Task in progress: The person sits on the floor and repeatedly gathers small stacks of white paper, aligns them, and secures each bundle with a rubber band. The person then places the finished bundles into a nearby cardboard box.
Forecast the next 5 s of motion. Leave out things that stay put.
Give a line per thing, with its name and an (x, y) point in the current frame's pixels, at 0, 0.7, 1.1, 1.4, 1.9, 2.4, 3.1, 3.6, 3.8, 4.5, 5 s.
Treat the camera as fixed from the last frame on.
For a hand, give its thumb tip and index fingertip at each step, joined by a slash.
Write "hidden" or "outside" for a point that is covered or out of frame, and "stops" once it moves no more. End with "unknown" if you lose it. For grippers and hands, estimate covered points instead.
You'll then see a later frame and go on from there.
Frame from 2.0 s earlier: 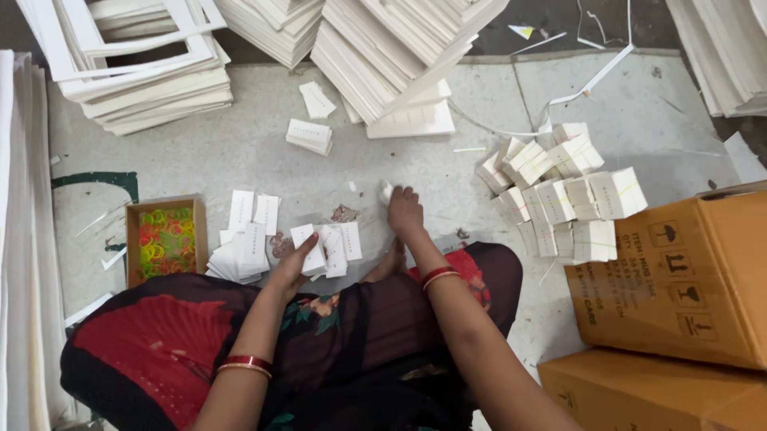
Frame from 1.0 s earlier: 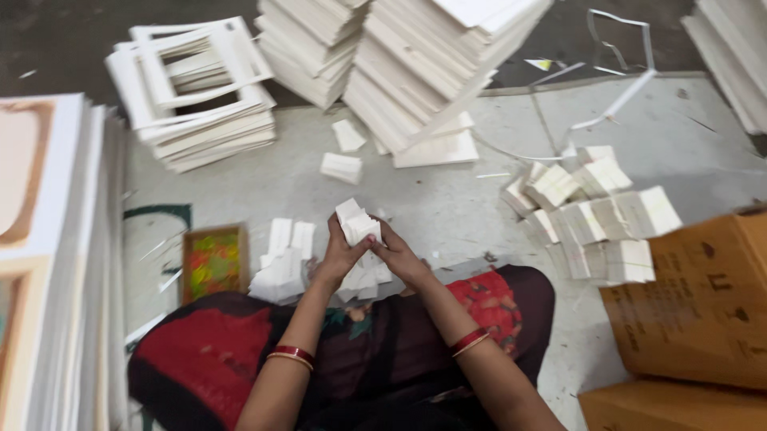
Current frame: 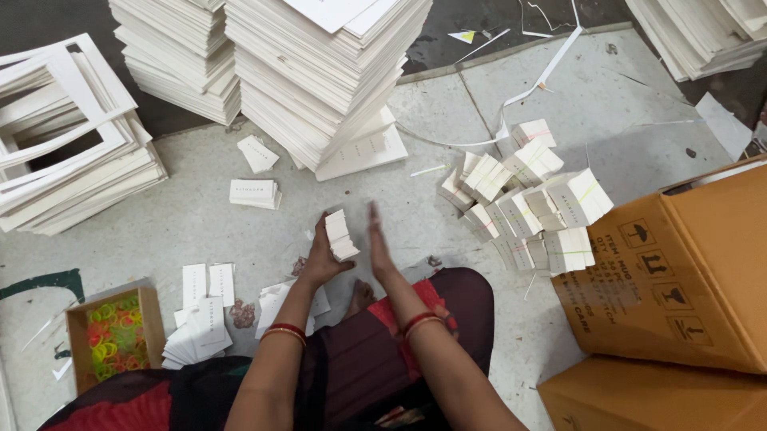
thick stack of white cards: (340, 236) (345, 237) (346, 220) (347, 218) (323, 222) (344, 228) (350, 244) (285, 297) (285, 304) (273, 273) (293, 281)
left hand: (357, 264)/(325, 208) (360, 259)/(334, 211) (361, 246)/(331, 194) (360, 245)/(334, 194) (343, 252)/(319, 203) (356, 257)/(343, 206) (359, 274)/(351, 225) (294, 328)/(285, 284) (287, 331)/(286, 300) (257, 287)/(268, 274) (271, 331)/(277, 300)
right hand: (369, 218)/(365, 204) (361, 228)/(349, 213) (363, 211)/(345, 199) (367, 204)/(345, 200) (352, 223)/(351, 198) (340, 257)/(350, 201) (346, 273)/(355, 219) (293, 330)/(298, 268) (288, 349)/(302, 271) (319, 308)/(308, 302) (324, 315)/(315, 306)

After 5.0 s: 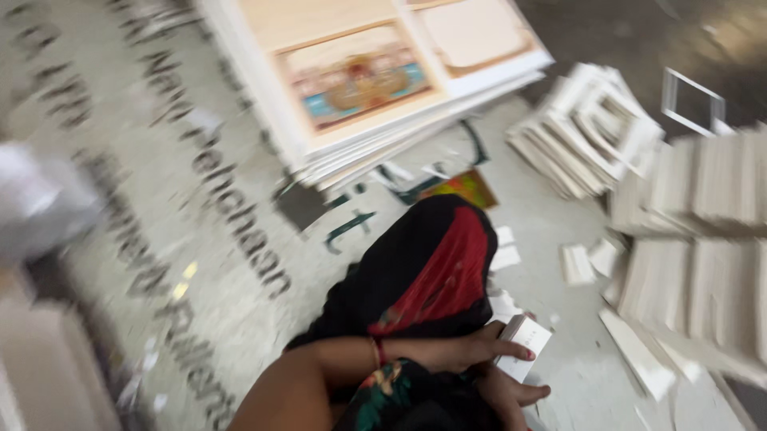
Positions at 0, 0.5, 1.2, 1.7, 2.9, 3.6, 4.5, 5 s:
thick stack of white cards: (523, 346) (515, 401) (452, 291) (470, 334) (475, 346) (472, 368) (463, 371) (481, 407)
small cardboard tray of rubber bands: (461, 190) (461, 190) (559, 311) outside outside stops
red rubber band: hidden hidden hidden hidden (544, 385) (520, 391) (513, 405) (520, 415)
left hand: (525, 356)/(515, 340) outside/(523, 380) (452, 299)/(458, 281) (473, 343)/(478, 336) (462, 354)/(477, 347) (459, 371)/(485, 363) (452, 371)/(470, 363) (466, 412)/(487, 406)
right hand: (469, 370)/(469, 357) (512, 287)/(521, 271) (519, 334)/(522, 331) outside (547, 386)/(541, 387) (525, 394)/(521, 392) (529, 412)/(525, 419) (532, 407)/(515, 385)

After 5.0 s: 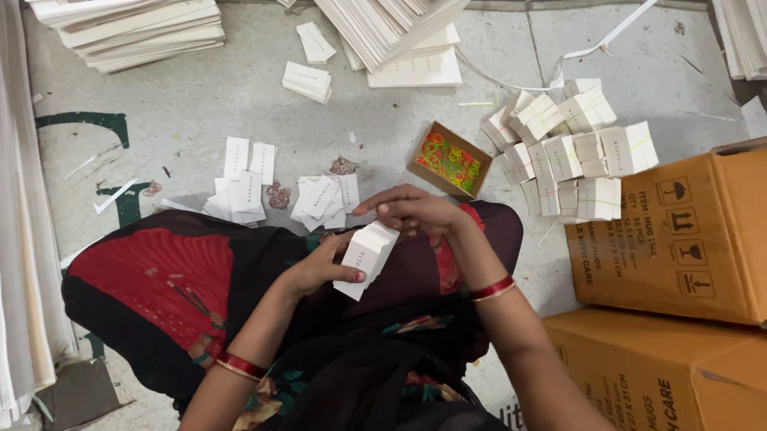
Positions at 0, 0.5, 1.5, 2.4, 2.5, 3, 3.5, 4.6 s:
thick stack of white cards: (367, 257) (357, 237) (364, 275) (374, 299) (380, 312) (350, 283) (373, 313) (370, 287)
red rubber band: (386, 225) (374, 239) (408, 239) (408, 243) (407, 260) (391, 243) hidden (407, 258)
left hand: (363, 278)/(376, 240) (345, 241)/(365, 224) (352, 318)/(368, 235) (365, 341)/(386, 262) (361, 353)/(394, 274) (345, 305)/(377, 243) (360, 356)/(379, 270) (369, 303)/(379, 243)
right hand: (383, 212)/(361, 214) (397, 254)/(381, 244) (442, 189)/(385, 228) (394, 208)/(396, 240) (390, 228)/(386, 241) (431, 228)/(408, 251) (452, 238)/(391, 260) (444, 223)/(378, 242)

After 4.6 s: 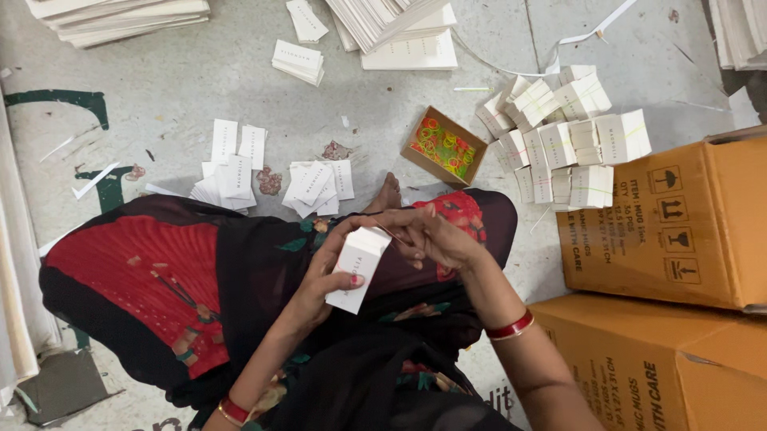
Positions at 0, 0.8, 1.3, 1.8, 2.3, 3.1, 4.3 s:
thick stack of white cards: (358, 267) (382, 240) (352, 237) (417, 240) (413, 234) (417, 271) (525, 264)
red rubber band: (395, 238) (371, 240) (362, 245) (412, 246) hidden hidden (530, 268)
left hand: (357, 283)/(368, 223) (395, 259)/(375, 208) (344, 240)/(352, 203) (416, 282)/(410, 194) (387, 211)/(400, 172) (402, 218)/(433, 199) (467, 225)/(471, 205)
right hand: (433, 202)/(367, 222) (371, 274)/(376, 251) (376, 267)/(386, 247) (460, 248)/(446, 200) (475, 241)/(453, 196) (468, 243)/(435, 207) (568, 245)/(549, 234)

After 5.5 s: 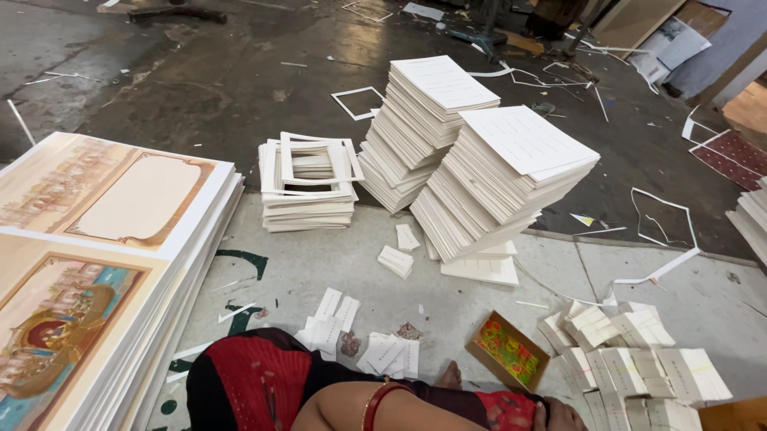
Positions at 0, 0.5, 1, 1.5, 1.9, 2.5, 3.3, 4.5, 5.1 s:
right hand: (534, 396)/(545, 387) (520, 403)/(525, 399) (437, 377)/(440, 373) (409, 366)/(412, 380) (384, 372)/(410, 370) (394, 377)/(397, 375) (382, 382)/(401, 370) (394, 372)/(419, 345) (415, 351)/(418, 346)

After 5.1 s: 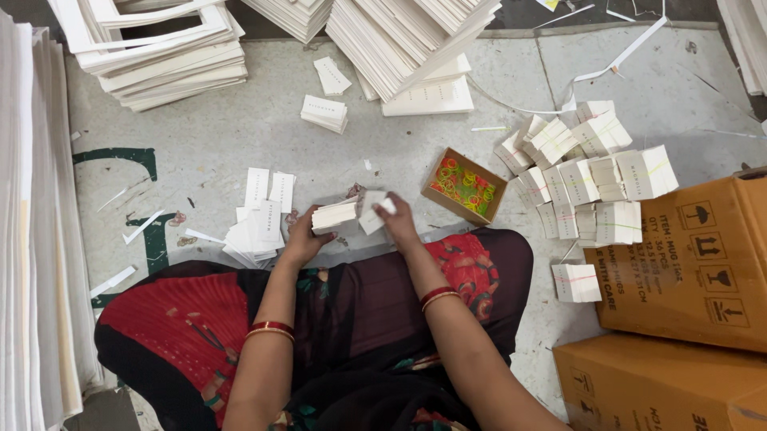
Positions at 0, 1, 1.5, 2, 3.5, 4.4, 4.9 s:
smaller stack of white cards: (334, 215) (340, 218) (345, 214) (347, 227) (336, 204) (335, 217) (332, 221)
left hand: (337, 235)/(329, 210) (338, 234)/(328, 208) (339, 227)/(330, 208) (330, 210)/(334, 208) (352, 224)/(324, 188) (349, 238)/(332, 201) (338, 218)/(336, 214)
right hand: (373, 203)/(376, 196) (350, 231)/(350, 196) (354, 228)/(353, 206) (364, 209)/(360, 198) (361, 200)/(349, 179) (385, 186)/(370, 173) (373, 225)/(397, 220)

